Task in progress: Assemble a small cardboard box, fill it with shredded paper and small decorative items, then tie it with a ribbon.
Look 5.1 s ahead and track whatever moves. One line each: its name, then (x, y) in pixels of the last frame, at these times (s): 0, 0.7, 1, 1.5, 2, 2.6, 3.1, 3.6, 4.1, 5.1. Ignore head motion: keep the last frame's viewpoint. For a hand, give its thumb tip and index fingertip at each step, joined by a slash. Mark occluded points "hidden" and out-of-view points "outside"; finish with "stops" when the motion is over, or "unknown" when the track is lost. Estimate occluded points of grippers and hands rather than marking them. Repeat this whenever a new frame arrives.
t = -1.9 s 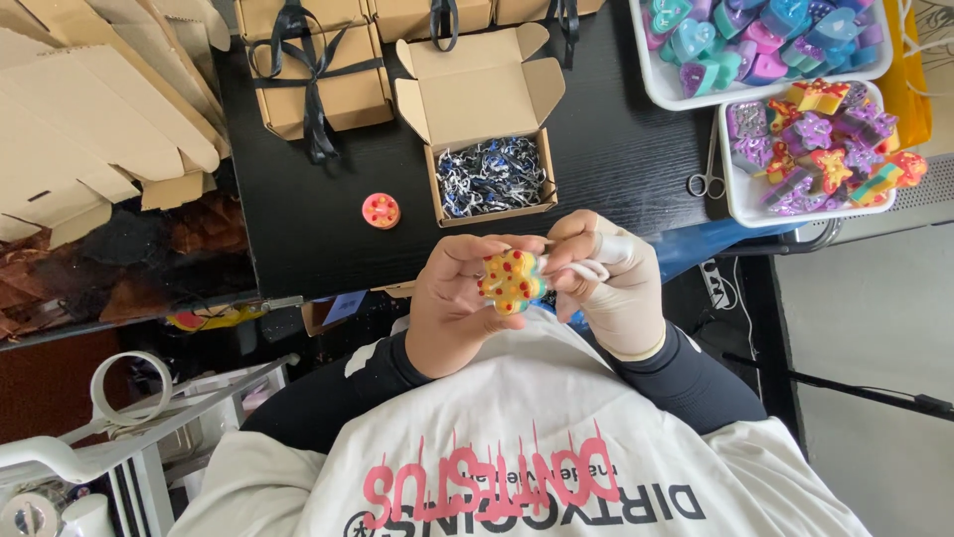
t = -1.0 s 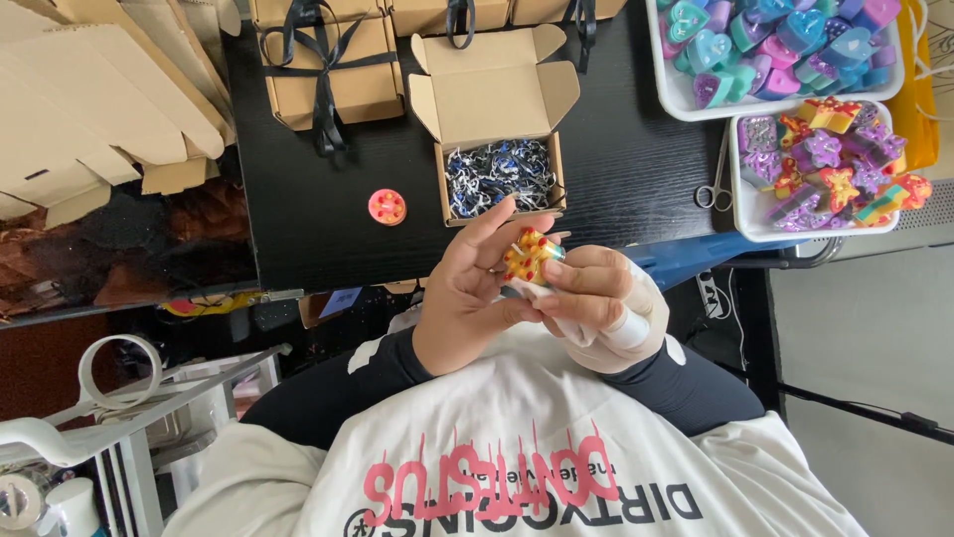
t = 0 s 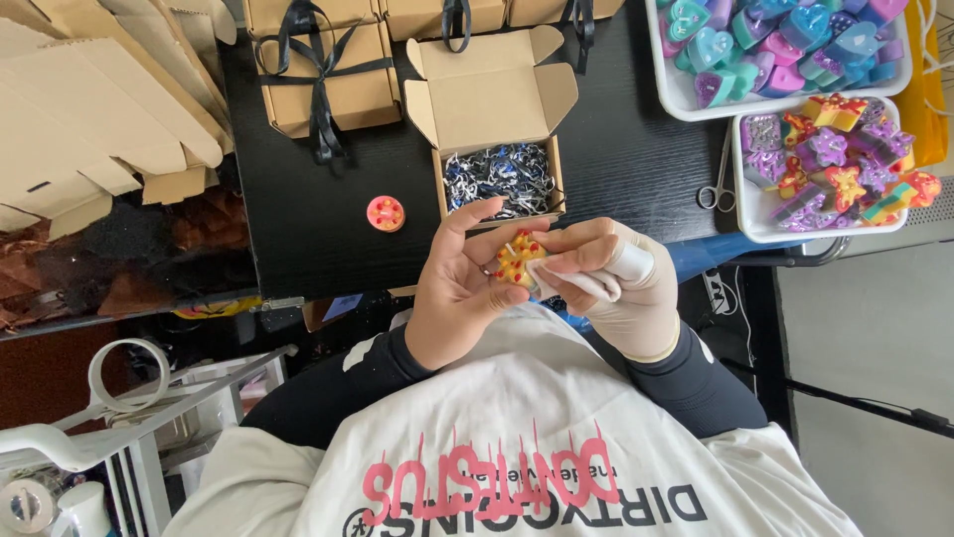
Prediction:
yellow flower-shaped candle: (520, 258) (529, 250) (526, 254) (522, 260) (542, 288) (500, 274) (387, 279) (380, 272) stops
pale pink wiping cloth: (578, 280) (589, 275) (574, 294) (576, 281) (612, 238) (574, 278) (667, 178) (641, 178) (665, 155) (674, 172)
left hand: (526, 298)/(507, 206) (524, 288)/(488, 185) (526, 286)/(509, 206) (529, 301)/(496, 192) (534, 322)/(497, 204) (500, 294)/(428, 219) (411, 294)/(358, 255) (402, 284)/(356, 250) (395, 292)/(323, 249) (169, 225)/(163, 230)
right hand: (542, 273)/(559, 264) (545, 265)/(578, 264) (531, 284)/(557, 283) (535, 276)/(568, 276) (586, 233)/(607, 219) (536, 278)/(541, 262) (655, 189)/(666, 172) (619, 218)/(632, 199) (645, 180)/(666, 169) (578, 199)/(584, 180)

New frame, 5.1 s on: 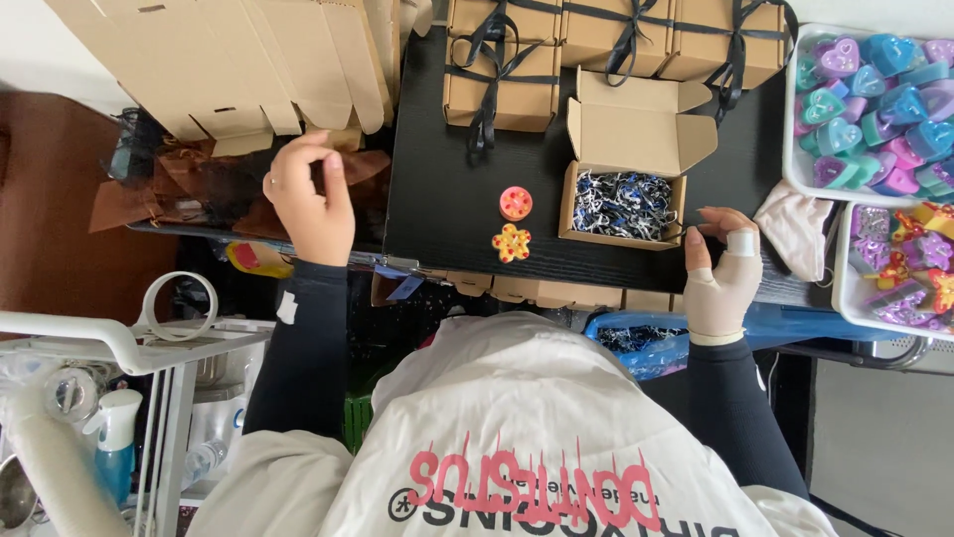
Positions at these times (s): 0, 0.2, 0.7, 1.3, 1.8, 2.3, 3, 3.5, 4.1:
brown organza pouch: hidden hidden hidden hidden (492, 193) (593, 281) (575, 369) (581, 368) (565, 334)
left hand: (339, 153)/(333, 156) (310, 150)/(309, 149) (365, 172)/(359, 171) (348, 149)/(345, 152) (453, 188)/(454, 198) (572, 268)/(573, 265) (585, 348)/(591, 312) (580, 301)/(556, 292) (525, 292)/(559, 262)
right hand: (692, 235)/(705, 218) (691, 235)/(703, 219) (690, 236)/(701, 219) (686, 235)/(699, 219) (714, 256)/(722, 246) (619, 287)/(656, 244) (587, 327)/(602, 313) (600, 343)/(620, 335) (584, 327)/(605, 322)

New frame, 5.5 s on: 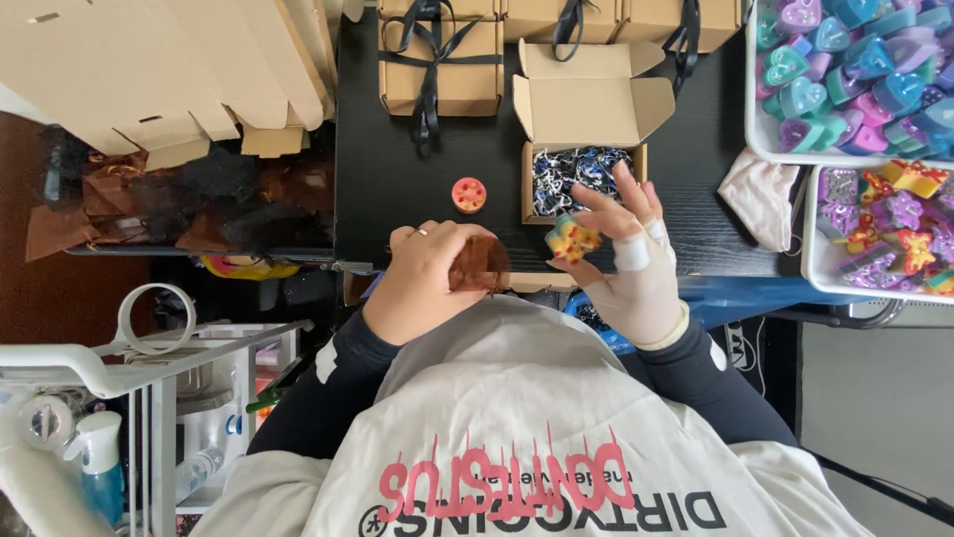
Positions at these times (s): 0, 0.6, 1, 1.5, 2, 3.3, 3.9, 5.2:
yellow flower-shaped candle: (572, 237) (589, 277) (563, 262) (546, 257) (539, 254) (546, 266) (572, 264) (600, 251)
brown organza pouch: (480, 264) (541, 274) (543, 263) (537, 256) (533, 247) (547, 254) (565, 258) (599, 241)
left hand: (487, 288)/(490, 241) (547, 295)/(554, 254) (545, 295)/(550, 240) (553, 276)/(544, 222) (546, 264)/(539, 213) (537, 220)/(533, 223) (502, 223)/(505, 227) (565, 294)/(557, 254)
right hand: (561, 256)/(585, 218) (571, 309)/(583, 253) (557, 295)/(564, 227) (540, 297)/(568, 250) (547, 252)/(563, 240) (566, 286)/(593, 249) (637, 258)/(635, 266) (606, 227)/(605, 216)

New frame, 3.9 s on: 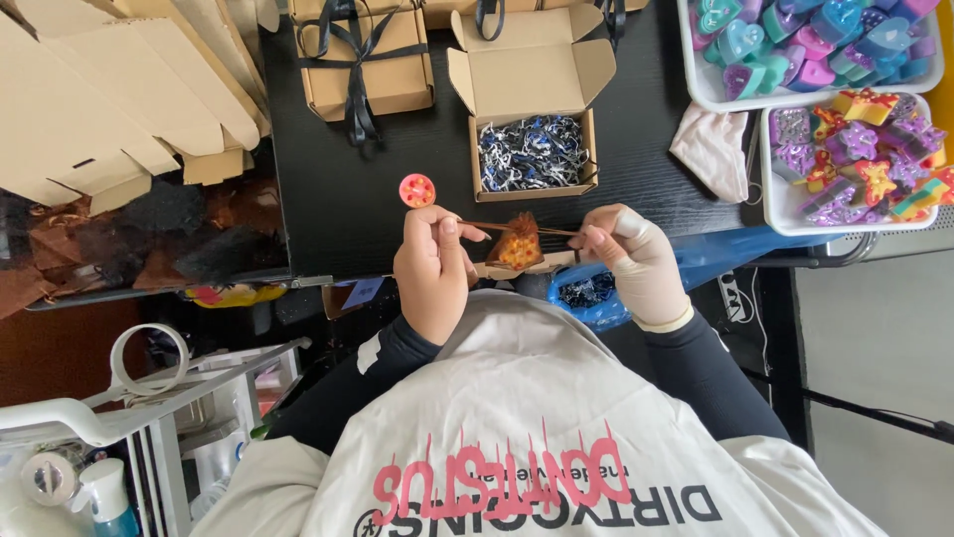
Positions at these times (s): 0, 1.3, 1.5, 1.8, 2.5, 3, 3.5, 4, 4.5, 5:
yellow flower-shaped candle: (517, 249) (540, 232) (536, 168) (511, 168) (504, 166) stops
round pink candle: (416, 189) (416, 189) (416, 189) (416, 189) (416, 189) (416, 189) (422, 195) (518, 260) (557, 272) (544, 262)
brown organza pouch: (517, 243) (543, 221) (535, 157) (510, 153) stops
brown organza pouch: hidden (486, 320) (474, 327) (459, 324) (425, 268) (402, 228) (409, 218) (484, 267) (443, 257) (457, 244)
left hand: (447, 218)/(451, 221) (517, 280)/(508, 241) (499, 268)/(493, 242) (473, 264)/(469, 244) (430, 237)/(428, 222) (440, 223)/(401, 182) (441, 212)/(414, 175) (534, 287)/(515, 235) (443, 241)/(450, 173) (437, 223)/(436, 168)
right hand: (590, 233)/(590, 241) (547, 207)/(546, 196) (535, 134)/(538, 122) (501, 140)/(504, 121) (512, 159)/(498, 152) (594, 183)/(620, 150) (565, 199)/(591, 175) (531, 290)/(512, 200) (578, 296)/(544, 229) (562, 282)/(541, 228)

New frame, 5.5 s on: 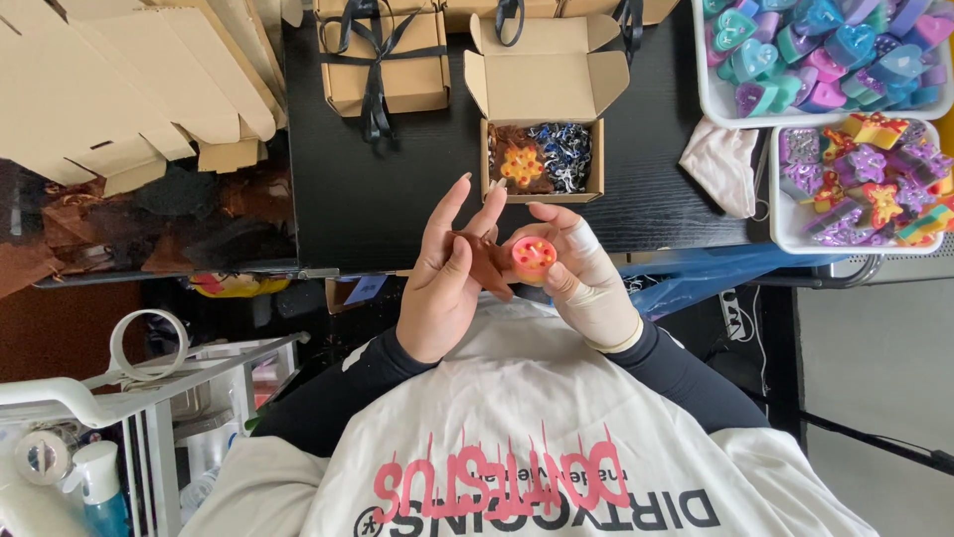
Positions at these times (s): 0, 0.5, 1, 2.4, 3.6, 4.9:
round pink candle: (532, 258) (545, 249) (550, 262) (552, 260) (515, 261) (463, 254)
brown organza pouch: (484, 263) (491, 278) (491, 280) (522, 314) (496, 264) (469, 240)
left hand: (459, 239)/(466, 186) (508, 300)/(497, 226) (503, 292)/(461, 289) (515, 325)/(498, 309) (508, 280)/(503, 198) (461, 206)/(467, 203)
right hand: (549, 270)/(534, 209) (542, 270)/(549, 191) (560, 292)/(556, 213) (570, 280)/(578, 170) (515, 294)/(522, 248) (502, 252)/(485, 218)

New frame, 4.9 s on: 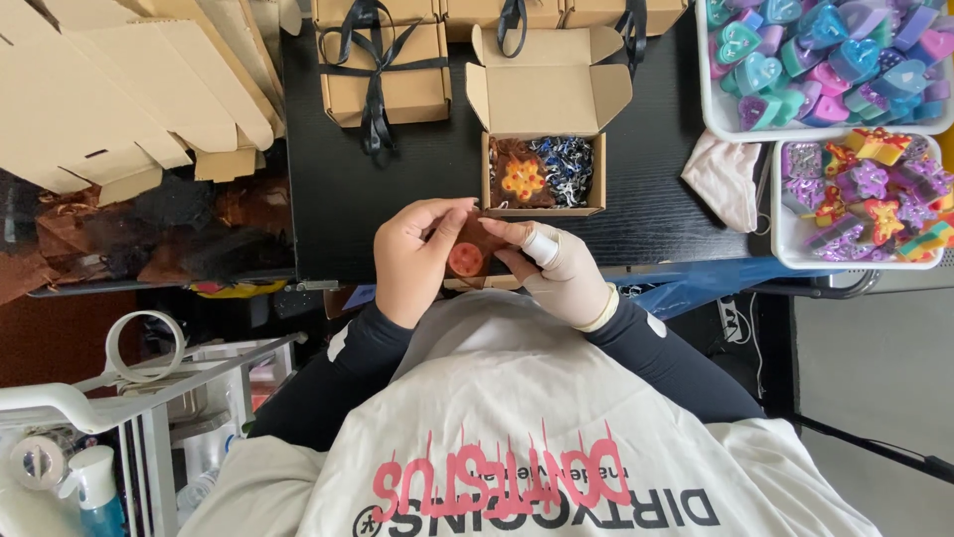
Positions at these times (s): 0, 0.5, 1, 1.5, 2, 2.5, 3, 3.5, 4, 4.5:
yellow flower-shaped candle: (522, 179) (522, 179) (522, 179) (522, 179) (522, 179) (522, 179) (522, 179) (536, 211) hidden hidden
round pink candle: (465, 260) (452, 258) (475, 258) (581, 177) (580, 174) (577, 171) (576, 172) (569, 203) (564, 225) (562, 223)
brown organza pouch: (519, 173) (519, 173) (519, 173) (519, 173) (519, 173) (519, 173) (519, 173) (535, 211) hidden hidden
brown organza pouch: (471, 246) (461, 252) (478, 251) (582, 168) (577, 166) (575, 163) (574, 162) (571, 195) (564, 220) (567, 220)
open cardboard box with shredded paper: (544, 151) (544, 151) (544, 151) (544, 151) (544, 151) (544, 151) (544, 151) (553, 172) (539, 200) (541, 195)
left hand: (463, 212)/(469, 208) (434, 193)/(415, 196) (459, 230)/(448, 225) (465, 229)/(456, 211) (465, 230)/(460, 216) (471, 229)/(468, 217) (490, 222)/(490, 214) (564, 237)/(548, 184) (573, 269)/(561, 199) (580, 271)/(559, 197)
right hand: (504, 258)/(487, 224) (523, 278)/(511, 236) (485, 245)/(507, 223) (591, 147)/(607, 132) (588, 162)/(585, 138) (576, 184)/(561, 138) (603, 158)/(613, 126) (587, 215)/(615, 163) (586, 232)/(586, 207) (591, 258)/(612, 209)

